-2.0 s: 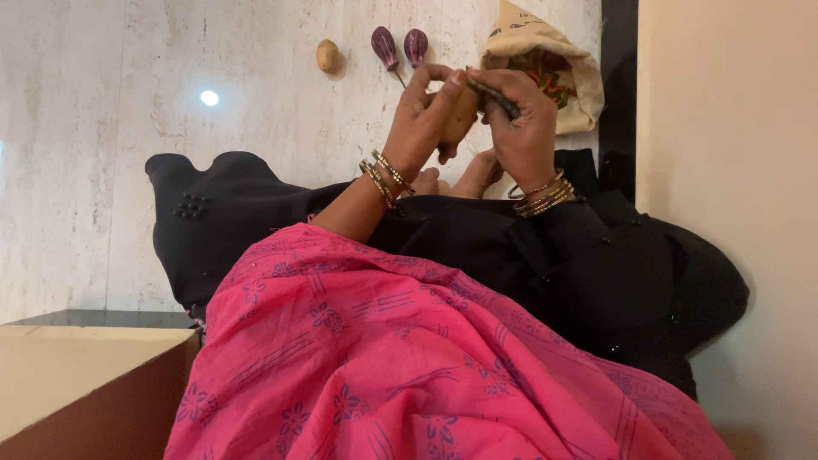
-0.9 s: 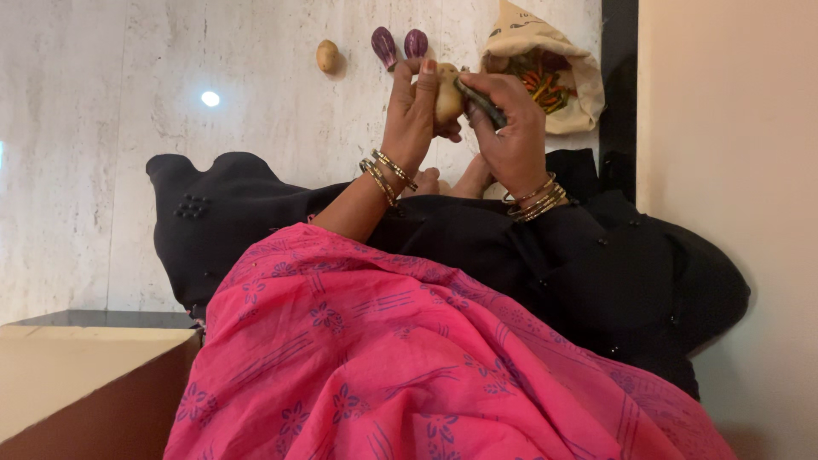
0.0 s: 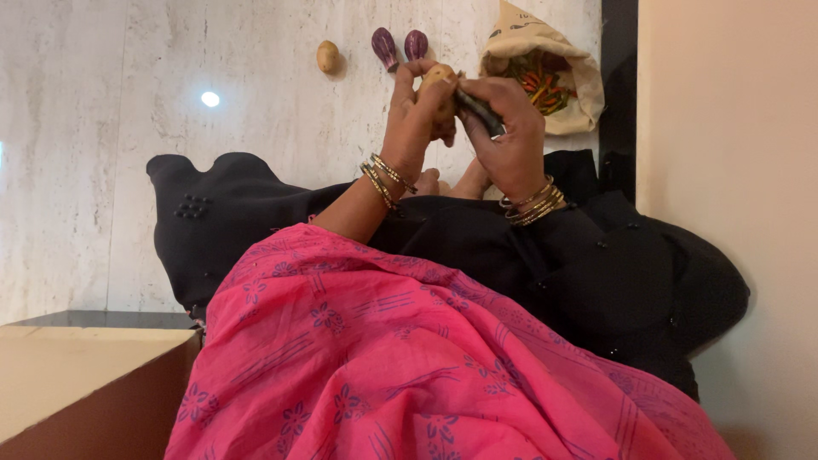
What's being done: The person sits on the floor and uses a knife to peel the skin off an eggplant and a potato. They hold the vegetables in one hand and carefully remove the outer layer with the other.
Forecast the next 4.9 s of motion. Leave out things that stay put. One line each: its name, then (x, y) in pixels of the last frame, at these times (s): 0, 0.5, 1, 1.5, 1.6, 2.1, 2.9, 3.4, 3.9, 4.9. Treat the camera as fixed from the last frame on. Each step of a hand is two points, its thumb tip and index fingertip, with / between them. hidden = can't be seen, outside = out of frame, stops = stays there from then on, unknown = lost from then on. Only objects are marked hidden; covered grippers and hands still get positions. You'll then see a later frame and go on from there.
large yellow-brown potato: (440, 98) (455, 112) (437, 96) (453, 120) (456, 118) (446, 104) (454, 121) (446, 107) (417, 80) (448, 111)
dark-handled peeling knife: (478, 107) (487, 105) (472, 113) (477, 109) (481, 104) (474, 108) (476, 113) (476, 98) (461, 122) (483, 100)
left hand: (446, 81)/(436, 71) (449, 80)/(458, 101) (436, 70)/(443, 74) (447, 76)/(460, 101) (450, 78)/(462, 100) (433, 70)/(445, 75) (446, 77)/(464, 102) (441, 74)/(444, 71) (401, 62)/(401, 49) (436, 68)/(450, 85)
right hand: (466, 114)/(466, 85) (482, 101)/(470, 83) (469, 116)/(462, 91) (479, 112)/(464, 90) (482, 106)/(468, 84) (476, 112)/(461, 84) (477, 112)/(461, 90) (474, 108)/(463, 77) (459, 124)/(444, 101) (472, 102)/(469, 82)

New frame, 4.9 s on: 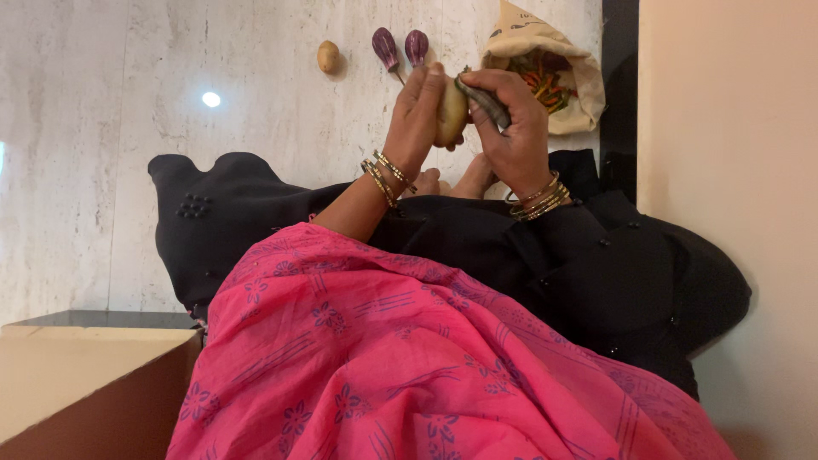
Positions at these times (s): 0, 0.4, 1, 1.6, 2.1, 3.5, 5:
large yellow-brown potato: (449, 110) (456, 111) (443, 91) (444, 90) (438, 83) (455, 116) (451, 102)
left hand: (436, 67)/(450, 84) (484, 107)/(458, 96) (461, 81)/(459, 72) (464, 81)/(448, 73) (451, 71)/(440, 69) (459, 86)/(468, 88) (467, 103)/(453, 74)

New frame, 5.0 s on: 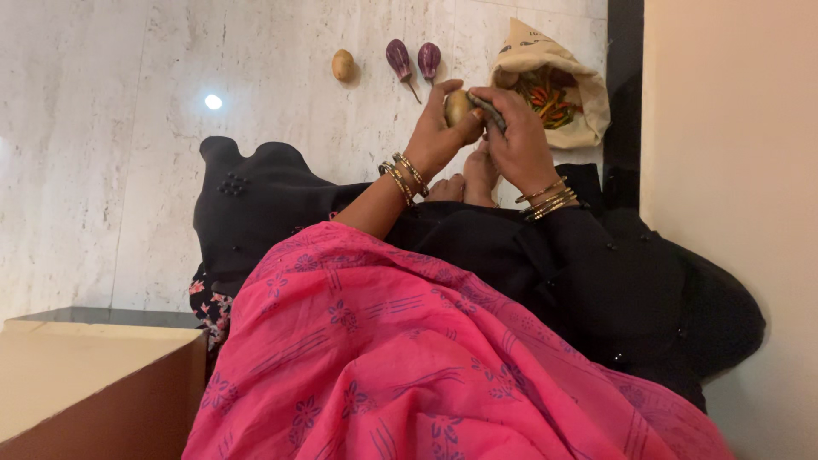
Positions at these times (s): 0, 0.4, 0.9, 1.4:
large yellow-brown potato: (461, 112) (457, 107) (474, 115) (455, 93)
left hand: (478, 114)/(464, 85) (475, 106)/(457, 80) (493, 120)/(475, 88) (473, 96)/(453, 64)
right hand: (488, 119)/(475, 90) (495, 116)/(483, 89) (495, 114)/(488, 87) (500, 110)/(492, 77)

